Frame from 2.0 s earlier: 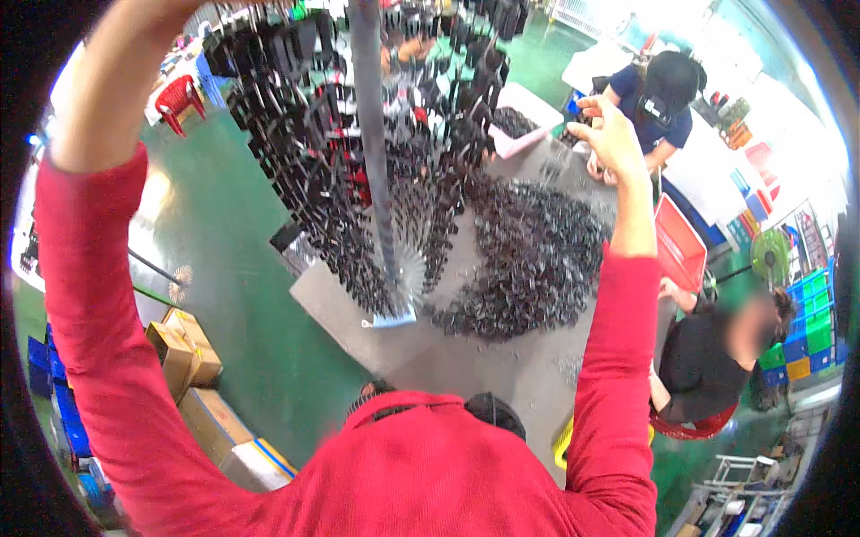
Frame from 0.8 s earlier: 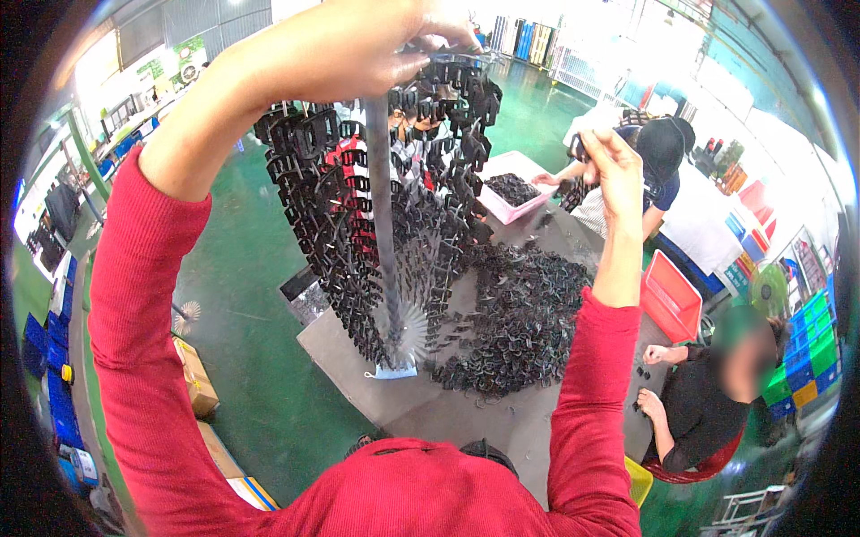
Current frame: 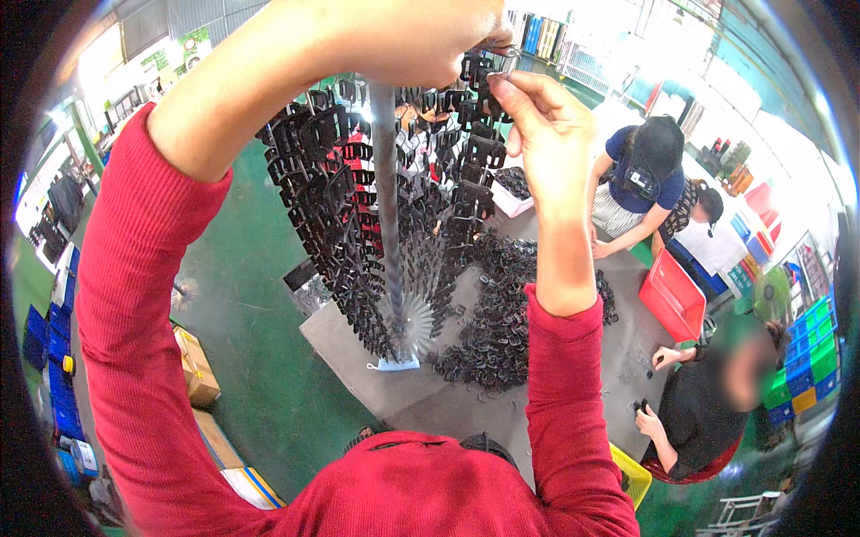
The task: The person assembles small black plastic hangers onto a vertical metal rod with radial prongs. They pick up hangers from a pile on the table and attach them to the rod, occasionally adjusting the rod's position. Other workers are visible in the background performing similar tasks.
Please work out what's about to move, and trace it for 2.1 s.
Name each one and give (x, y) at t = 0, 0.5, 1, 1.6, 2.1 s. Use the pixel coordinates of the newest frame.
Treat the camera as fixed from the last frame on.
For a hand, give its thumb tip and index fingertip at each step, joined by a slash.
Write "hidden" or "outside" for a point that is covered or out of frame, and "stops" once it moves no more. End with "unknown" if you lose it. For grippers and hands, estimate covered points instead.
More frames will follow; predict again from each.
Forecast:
metal rod rack with radial prongs: (387, 201) (390, 193) (405, 183) (403, 191) (408, 193)
string of black plastic hangers: (481, 168) (556, 186) hidden hidden hidden
string of black plastic hangers: hidden hidden (492, 167) (556, 156) hidden
left hand: (435, 56)/(473, 52) (437, 40)/(492, 36) (472, 61)/(523, 54) (445, 51)/(506, 50) (487, 64)/(516, 50)
right hand: (494, 85)/(493, 79) (593, 126)/(587, 120) (515, 116)/(533, 91) (571, 129)/(562, 118) (537, 123)/(556, 102)

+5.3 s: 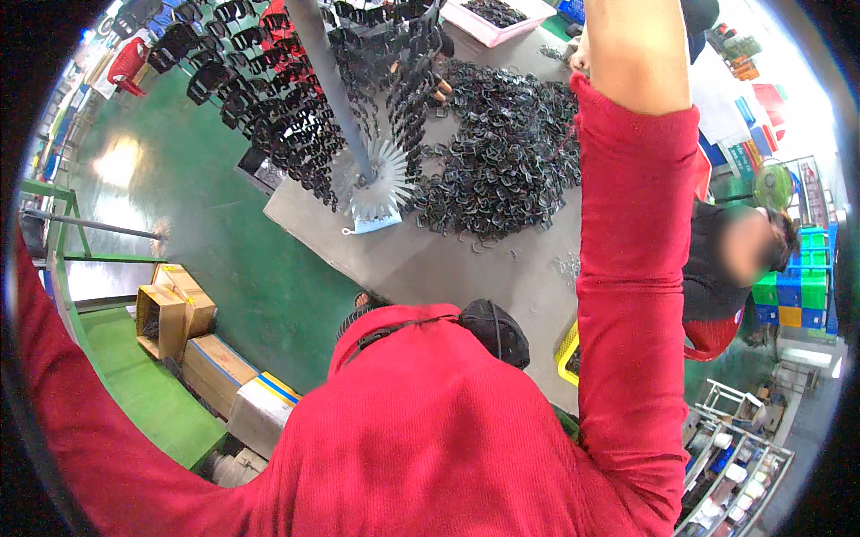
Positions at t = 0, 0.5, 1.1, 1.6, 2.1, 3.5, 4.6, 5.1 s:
string of black plastic hangers: hidden hidden hidden outside (600, 12) hidden hidden hidden

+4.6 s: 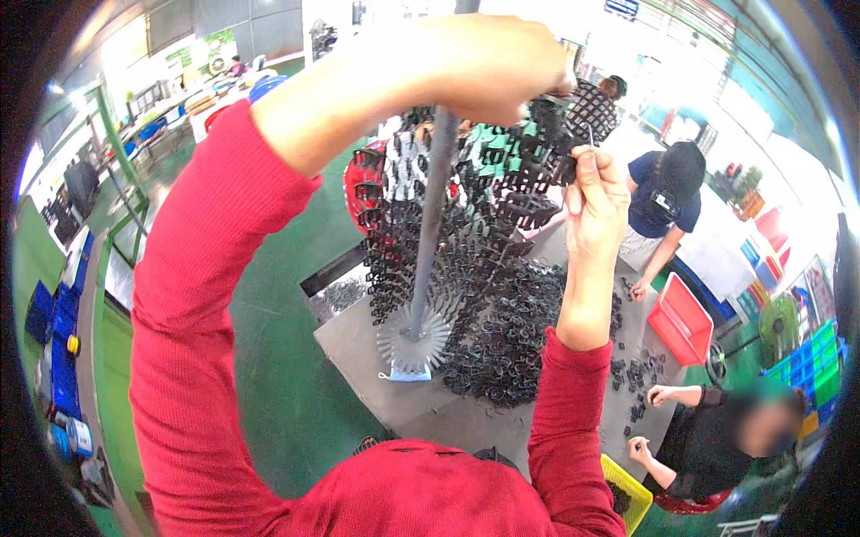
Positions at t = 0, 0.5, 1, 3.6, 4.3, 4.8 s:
metal rod rack with radial prongs: (434, 201) (451, 205) (441, 212) (461, 191) (454, 205) (420, 204)
left hand: (517, 92)/(544, 88) (522, 101)/(552, 82) (495, 79)/(531, 82) (540, 101)/(555, 100) (516, 101)/(557, 81) (485, 91)/(525, 78)
right hand: (582, 155)/(574, 147) (609, 191)/(623, 173) (546, 126)/(541, 117) (543, 119)/(551, 112) (610, 194)/(626, 175) (520, 125)/(519, 120)

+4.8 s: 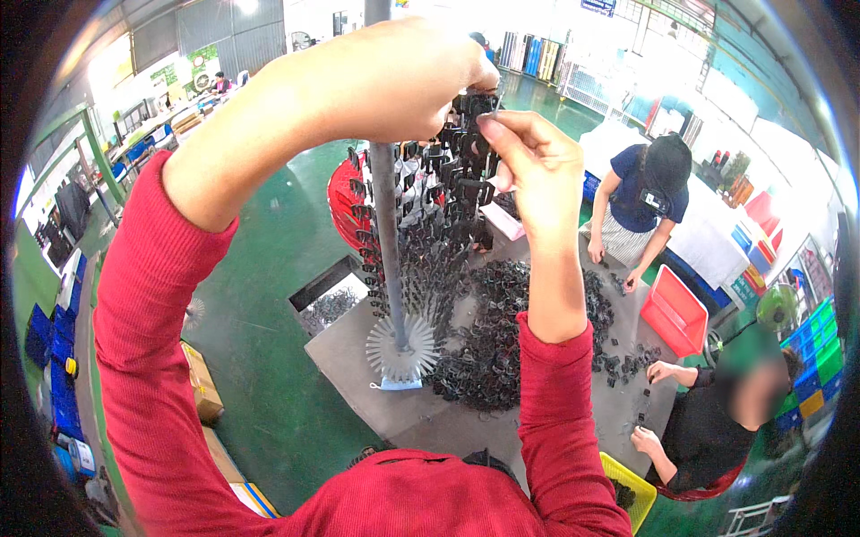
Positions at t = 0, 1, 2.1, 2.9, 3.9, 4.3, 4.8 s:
string of black plastic hangers: hidden hidden hidden hidden hidden (469, 217) (570, 249)
left hand: (441, 98)/(482, 80) (432, 93)/(459, 90) (438, 110)/(467, 90) (437, 99)/(446, 81) (451, 104)/(472, 82) (430, 96)/(460, 95) (417, 94)/(404, 86)
right hand: (482, 129)/(482, 123) (468, 120)/(483, 99) (468, 125)/(480, 104) (534, 142)/(546, 123) (542, 147)/(553, 125) (492, 112)/(484, 107) (587, 192)/(599, 182)

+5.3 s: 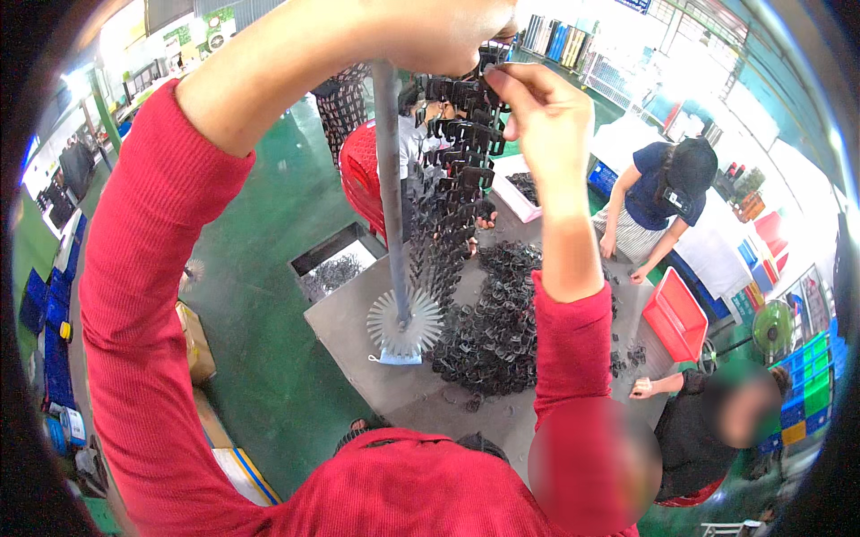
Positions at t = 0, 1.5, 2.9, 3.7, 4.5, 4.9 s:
metal rod rack with radial prongs: (390, 188) (393, 209) (407, 190) stops
string of black plastic hangers: hidden hidden hidden hidden (490, 178) (505, 192)
left hand: (450, 45)/(465, 45) (533, 90)/(541, 70) (488, 72)/(522, 55) (502, 73)/(517, 71) (501, 69)/(500, 60) (490, 67)/(510, 57)
right hand: (492, 80)/(493, 74) (561, 100)/(558, 89) (620, 137)/(611, 131) (551, 96)/(544, 86) (525, 93)/(537, 77) (551, 94)/(537, 88)

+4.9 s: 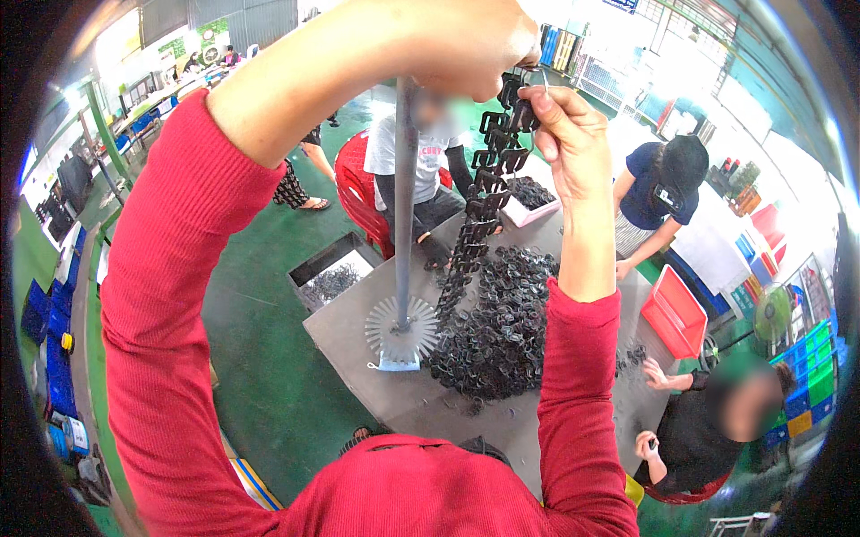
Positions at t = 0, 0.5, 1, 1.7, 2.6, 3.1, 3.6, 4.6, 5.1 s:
metal rod rack with radial prongs: (404, 195) (390, 192) (393, 188) (403, 173) (413, 198) (389, 191) (409, 183) (403, 194) (401, 198)
string of black plastic hangers: (494, 195) (580, 235) hidden hidden hidden hidden hidden hidden hidden
string of black plastic hangers: hidden (469, 184) (470, 180) (580, 224) hidden hidden hidden hidden hidden
string of black plastic hangers: hidden hidden hidden (502, 154) (501, 202) (563, 195) hidden hidden hidden
string of black plastic hangers: hidden hidden hidden hidden (483, 191) (483, 191) (483, 191) (560, 257) hidden
left hand: (474, 75)/(494, 65) (455, 74)/(491, 55) (510, 106)/(505, 72) (491, 76)/(523, 61) (498, 96)/(515, 82) (470, 75)/(497, 70) (508, 87)/(493, 67) unknown
right hand: (535, 98)/(522, 93) (595, 194)/(597, 194) (516, 91)/(527, 78) (606, 177)/(606, 175) (536, 102)/(529, 95) (597, 148)/(590, 147) (545, 131)/(563, 106) (573, 241)/(582, 223) (364, 126)/(363, 121)

